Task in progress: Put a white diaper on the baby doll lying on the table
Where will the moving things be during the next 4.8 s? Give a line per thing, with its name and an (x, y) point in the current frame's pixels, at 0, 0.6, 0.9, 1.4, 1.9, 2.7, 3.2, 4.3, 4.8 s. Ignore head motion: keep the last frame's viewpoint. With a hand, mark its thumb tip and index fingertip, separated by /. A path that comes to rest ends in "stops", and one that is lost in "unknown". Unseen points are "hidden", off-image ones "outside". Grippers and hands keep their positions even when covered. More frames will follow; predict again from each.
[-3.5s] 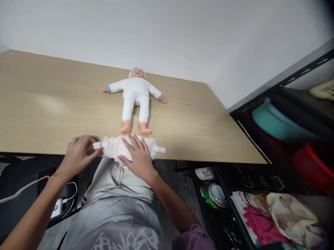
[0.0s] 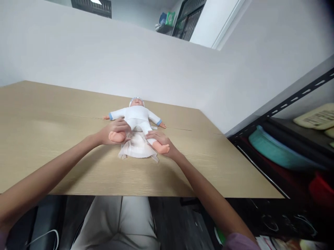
baby doll in white outfit: (137, 121) (138, 122) (138, 131) stops
white diaper with orange print: (137, 143) (137, 143) (137, 142) (139, 134) (138, 124) (138, 140) (138, 140) (136, 135) (136, 140)
left hand: (130, 141)/(131, 136) (115, 145)/(127, 148) (127, 154)/(127, 146) (130, 129)/(128, 130) (134, 114)/(131, 117) (152, 129)/(152, 128) (153, 137)/(151, 129) (119, 131)/(113, 132) (115, 133)/(107, 137)
right hand: (151, 143)/(146, 139) (158, 150)/(146, 144) (154, 151)/(146, 145) (151, 135)/(147, 135) unknown

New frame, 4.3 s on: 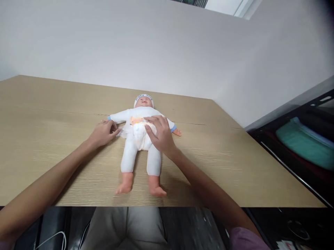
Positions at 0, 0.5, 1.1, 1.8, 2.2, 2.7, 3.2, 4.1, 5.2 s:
left hand: (121, 129)/(115, 130) (117, 132)/(107, 136) (127, 118)/(123, 124) (139, 118)/(133, 123) (141, 117)/(134, 123) (137, 119)/(133, 116) (143, 155)/(137, 156) (139, 147)/(136, 149) (141, 143)/(136, 145)
right hand: (146, 125)/(142, 120) (126, 127)/(126, 124) (126, 129)/(126, 112) (144, 115)/(136, 113) (136, 116)/(135, 114) (142, 118)/(137, 112) (150, 159)/(148, 161) (145, 150)/(146, 150) (148, 145)/(150, 147)

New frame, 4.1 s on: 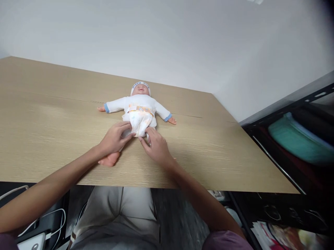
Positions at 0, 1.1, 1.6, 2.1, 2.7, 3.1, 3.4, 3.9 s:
baby doll in white outfit: (139, 115) (139, 115) (139, 115) (140, 116) (156, 207) outside outside outside
white diaper with orange print: (139, 122) (140, 124) (140, 124) (141, 124) (141, 124) (141, 124) (141, 235) (145, 243)
left hand: (135, 133)/(132, 136) (136, 130)/(133, 132) (126, 129)/(128, 126) (122, 110)/(118, 102) (102, 221)/(106, 197) unknown
right hand: (141, 137)/(142, 137) (143, 132)/(146, 135) (149, 140)/(149, 134) (158, 114)/(163, 104) (171, 159)/(163, 148) (142, 215)/(132, 199) (149, 222)/(143, 218) (148, 202)/(149, 207)

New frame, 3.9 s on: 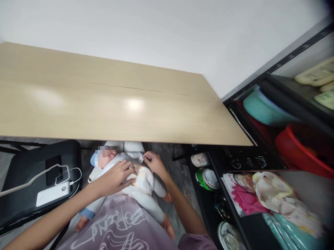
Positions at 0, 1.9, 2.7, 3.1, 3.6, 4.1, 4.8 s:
baby doll in white outfit: (128, 179) (116, 179) (120, 179) (116, 189) (135, 164) (139, 122) (135, 97)
white diaper with orange print: (141, 180) (146, 152) (134, 146) (134, 146) hidden hidden hidden
left hand: (135, 180)/(135, 178) (145, 180)/(144, 173) (105, 182)/(106, 177) (95, 203)/(91, 191) (99, 161)/(101, 146) (118, 114)/(112, 110) (117, 86)/(112, 80)
right hand: (142, 157)/(143, 160) (140, 161)/(142, 159) (126, 157)/(123, 153) (120, 159)/(114, 154) (156, 143)/(153, 134) (157, 118)/(160, 113) (152, 94)/(153, 89)

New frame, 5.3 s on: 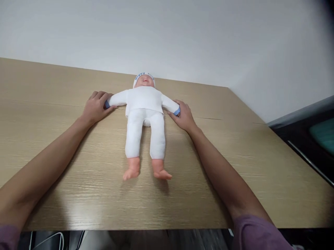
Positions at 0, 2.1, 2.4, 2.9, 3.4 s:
baby doll in white outfit: (145, 111) (144, 118) stops
white diaper with orange print: hidden outside outside outside (136, 228)
left hand: (118, 107)/(113, 98) outside outside outside (137, 163)/(162, 164)
right hand: (167, 112)/(172, 101) outside outside (129, 217)/(131, 186) (130, 217)/(131, 187)

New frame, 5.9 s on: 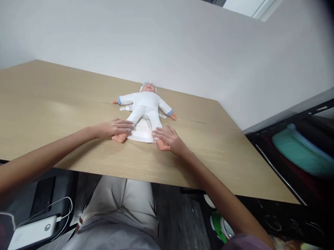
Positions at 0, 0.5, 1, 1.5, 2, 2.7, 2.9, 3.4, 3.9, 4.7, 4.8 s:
white diaper with orange print: (142, 131) (142, 131) (143, 127) (148, 109) (147, 116) (147, 121) (146, 122) (146, 121) (145, 119) stops
left hand: (117, 133)/(131, 135) (123, 134)/(133, 136) (136, 137)/(135, 130) (142, 97)/(141, 99) (142, 103)/(138, 109) (162, 121)/(160, 116) (161, 123)/(160, 114) (159, 124)/(159, 113) (157, 123)/(159, 104) (140, 104)/(133, 109) (138, 102)/(132, 107)
right hand: (162, 138)/(152, 137) (156, 139)/(150, 132) (156, 130)/(151, 129) (159, 101)/(157, 105) (156, 106)/(156, 112) (162, 123)/(167, 125) (162, 123)/(167, 124) (166, 119)/(169, 124) unknown

